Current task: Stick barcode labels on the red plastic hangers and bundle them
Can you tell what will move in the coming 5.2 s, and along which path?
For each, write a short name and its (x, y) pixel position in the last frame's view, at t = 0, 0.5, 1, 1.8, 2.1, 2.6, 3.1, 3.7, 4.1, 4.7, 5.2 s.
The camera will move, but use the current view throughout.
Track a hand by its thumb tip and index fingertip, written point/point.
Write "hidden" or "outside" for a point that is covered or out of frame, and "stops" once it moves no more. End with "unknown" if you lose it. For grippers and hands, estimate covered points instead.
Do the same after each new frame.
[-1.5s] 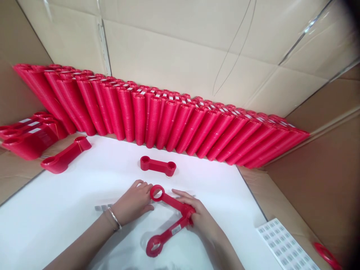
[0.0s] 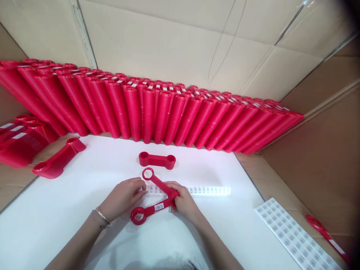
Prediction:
strip of barcode labels: (188, 191) (191, 191) (192, 191) (193, 194) (193, 194) (194, 194) (192, 192) (193, 197) (191, 194) stops
small barcode label: hidden (162, 187) (162, 186) (162, 184) (160, 187) (159, 196) (158, 199) (156, 200) (154, 200) (155, 203) (155, 203)
left hand: (147, 190)/(143, 195) (162, 184)/(160, 190) (162, 183)/(160, 189) (163, 184)/(155, 173) (150, 174)/(151, 169) (147, 183)/(148, 186) (147, 188)/(153, 176) (146, 189)/(153, 186) (148, 189)/(149, 195) (161, 184)/(157, 191) (161, 183)/(158, 190)

